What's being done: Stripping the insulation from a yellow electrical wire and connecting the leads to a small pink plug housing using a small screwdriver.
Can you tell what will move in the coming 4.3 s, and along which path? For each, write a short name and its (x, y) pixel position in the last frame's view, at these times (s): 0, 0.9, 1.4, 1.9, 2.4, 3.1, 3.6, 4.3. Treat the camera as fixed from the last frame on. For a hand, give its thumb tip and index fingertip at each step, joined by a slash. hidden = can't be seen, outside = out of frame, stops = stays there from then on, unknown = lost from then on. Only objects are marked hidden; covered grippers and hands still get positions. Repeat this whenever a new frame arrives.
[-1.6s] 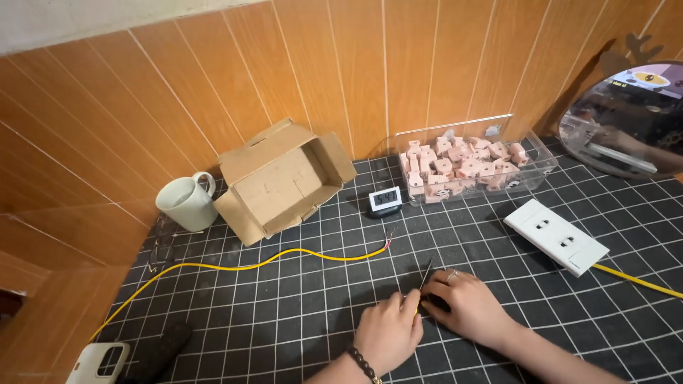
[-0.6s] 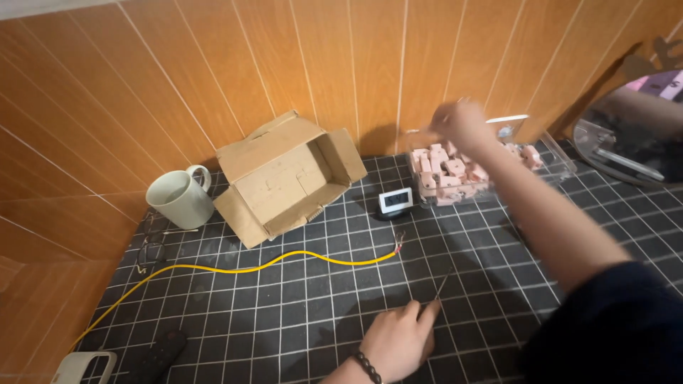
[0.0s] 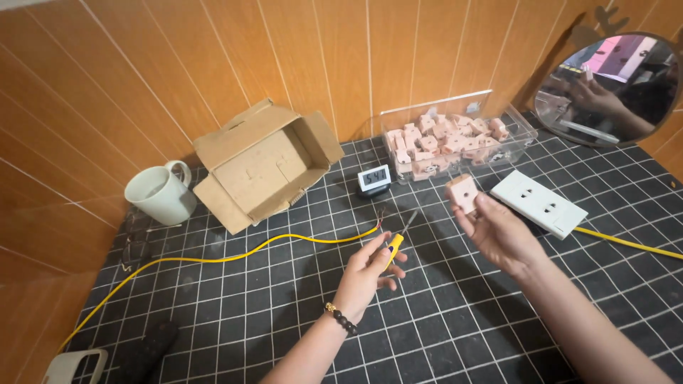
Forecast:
yellow and blue screwdriver: (396, 244) (399, 245) (387, 248) (390, 247) (388, 247) (382, 244) (385, 253) (380, 253)
pink plug housing base: (462, 194) (441, 216) (439, 217) (442, 224) (443, 222) (437, 228) (439, 234) (439, 234)
left hand: (388, 251)/(391, 232) (394, 255)/(399, 237) (382, 256)/(397, 240) (386, 255)/(392, 239) (386, 256)/(390, 231) (373, 245)/(382, 240) (379, 256)/(386, 247) (382, 258)/(382, 238)
right hand: (474, 201)/(460, 187) (438, 235)/(427, 210) (438, 235)/(427, 211) (448, 225)/(430, 216) (446, 223)/(436, 211) (441, 234)/(433, 216) (441, 240)/(435, 223) (442, 239)/(434, 222)

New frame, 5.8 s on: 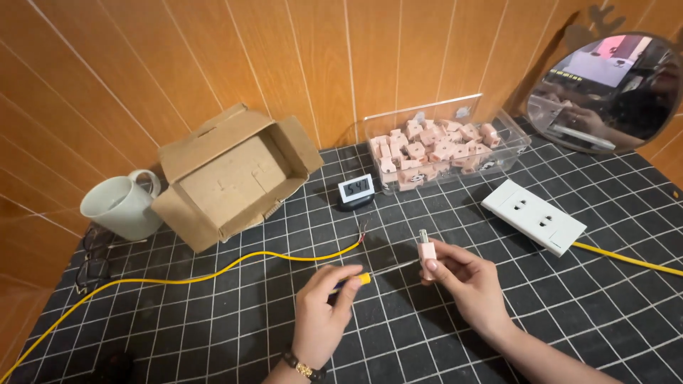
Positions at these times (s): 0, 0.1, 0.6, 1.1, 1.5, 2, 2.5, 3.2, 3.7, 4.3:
pink plug housing base: (427, 257) (427, 260) (432, 257) (427, 256) (426, 255) (442, 258) (434, 256) (443, 246) (462, 238) (463, 240)
left hand: (357, 279)/(360, 270) (344, 278)/(360, 279) (352, 280)/(369, 277) (358, 281)/(363, 279) (348, 274)/(364, 279) (362, 270)/(367, 272) (374, 286)/(376, 272) (369, 284)/(371, 274) stops
right hand: (429, 266)/(425, 243) (428, 270)/(425, 244) (434, 266)/(427, 243) (429, 263)/(420, 243) (429, 263)/(422, 240) (445, 257)/(427, 247) (438, 255)/(424, 247) (447, 250)/(434, 234) (456, 250)/(460, 221) (470, 281)/(468, 282)

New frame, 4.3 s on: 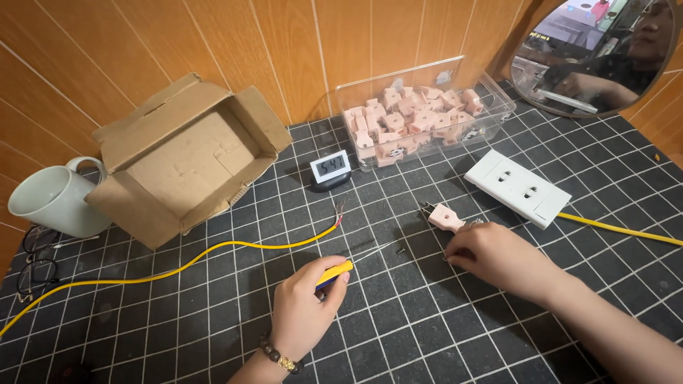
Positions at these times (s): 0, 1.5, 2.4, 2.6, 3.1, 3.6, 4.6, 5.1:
pink plug housing base: (445, 219) (445, 219) (429, 235) (434, 236) (434, 236) (432, 238) (427, 274) (424, 283)
pink plug housing cover: hidden hidden (425, 228) (445, 206) (442, 215) stops
small metal nut: (446, 258) (398, 256) stops
right hand: (451, 261)/(450, 261) (411, 273)/(396, 245) (426, 247)/(428, 222) (455, 205)/(447, 203) (445, 220)/(448, 206) (439, 251)/(444, 244) (439, 283)/(445, 284) (442, 296)/(446, 298)

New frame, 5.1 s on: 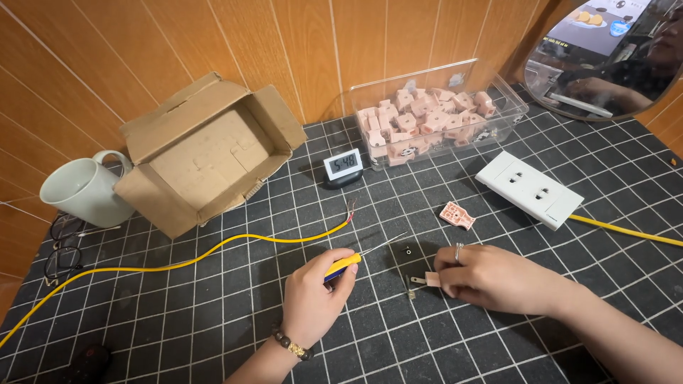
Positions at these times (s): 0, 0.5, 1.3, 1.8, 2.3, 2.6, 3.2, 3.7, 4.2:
pink plug housing base: (433, 279) (468, 194) (457, 198) (466, 187) (454, 180) (448, 184) (446, 197) (465, 218) (465, 219)
pink plug housing cover: (457, 215) (457, 215) (450, 216) (458, 200) (458, 200) (458, 215) (458, 215) (458, 215) (487, 239)
right hand: (451, 293)/(455, 294) (478, 199)/(478, 198) (452, 226)/(458, 215) (473, 202)/(470, 180) (467, 204)/(464, 190) (452, 219)/(443, 194) (455, 217)/(453, 207) (484, 228)/(476, 222) (498, 257)/(491, 244)

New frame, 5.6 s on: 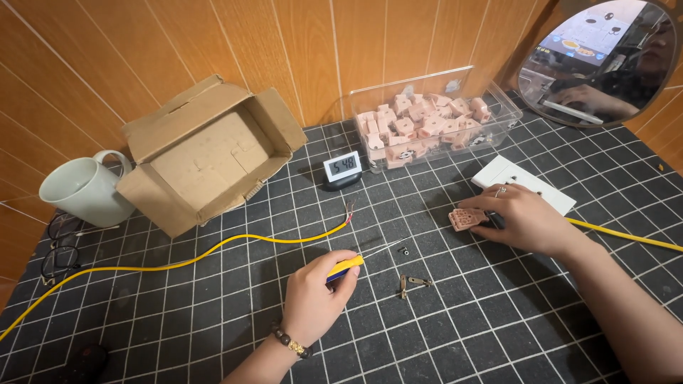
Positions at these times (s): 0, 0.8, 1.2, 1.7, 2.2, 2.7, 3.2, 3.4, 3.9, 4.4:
yellow and blue screwdriver: (352, 263) (352, 262) (353, 262) (353, 264) (352, 265) (358, 272) (367, 275) stops
pink plug housing base: (459, 223) (444, 239) (446, 230) (443, 224) stops
pink plug housing cover: (468, 218) (450, 234) (454, 225) stops
metal plug prong: (419, 281) (419, 281) (419, 281) (417, 280) (430, 254) (443, 239) (436, 251) (438, 253) (440, 254) (436, 260)
left hand: (356, 268)/(357, 258) (356, 268)/(357, 258) (356, 268)/(357, 257) (357, 269)/(357, 257) (357, 270)/(358, 257) (364, 277)/(364, 263) (369, 280)/(370, 265) (368, 279)/(374, 267) stops
right hand: (471, 232)/(458, 208) (448, 254)/(440, 218) (444, 242)/(439, 208) (424, 284)/(421, 276) (436, 250)/(427, 243) (445, 248)/(437, 243) (441, 248)/(434, 250) (440, 248)/(434, 252) (442, 250)/(438, 251) (436, 265)/(435, 265)

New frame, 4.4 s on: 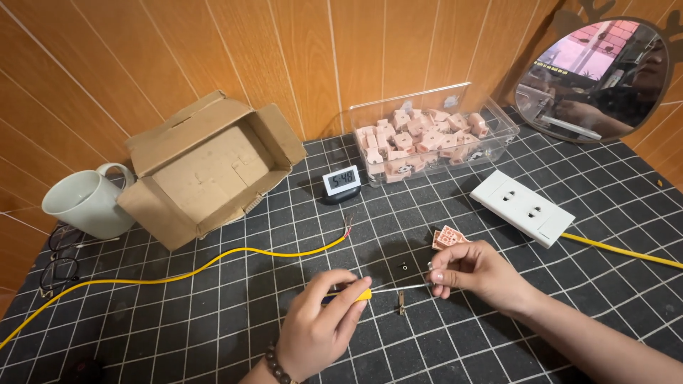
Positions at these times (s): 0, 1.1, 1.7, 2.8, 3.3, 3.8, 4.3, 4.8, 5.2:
yellow and blue screwdriver: (363, 294) (365, 296) (365, 291) (361, 288) (343, 277) (343, 279) (343, 279) (342, 277) (351, 295)
metal plug prong: (430, 275) (432, 266) (434, 262) (433, 263) (422, 286) hidden hidden hidden hidden
metal plug prong: (401, 303) (401, 303) (401, 303) (401, 303) (401, 303) (403, 311) (404, 311) (411, 299) (436, 267)
left hand: (359, 300)/(368, 281) (352, 294)/(366, 288) (361, 299)/(372, 278) (362, 293)/(367, 277) (344, 280)/(349, 270) (346, 282)/(350, 272) (346, 283)/(350, 272) (345, 281)/(349, 270) (361, 304)/(356, 283)
right hand: (431, 280)/(431, 280) (434, 267)/(432, 271) (436, 263)/(432, 262) (435, 264)/(432, 264) (436, 287)/(425, 281) (415, 313)/(400, 303) (416, 310)/(410, 304) (418, 309)/(410, 300) (440, 265)/(431, 262)

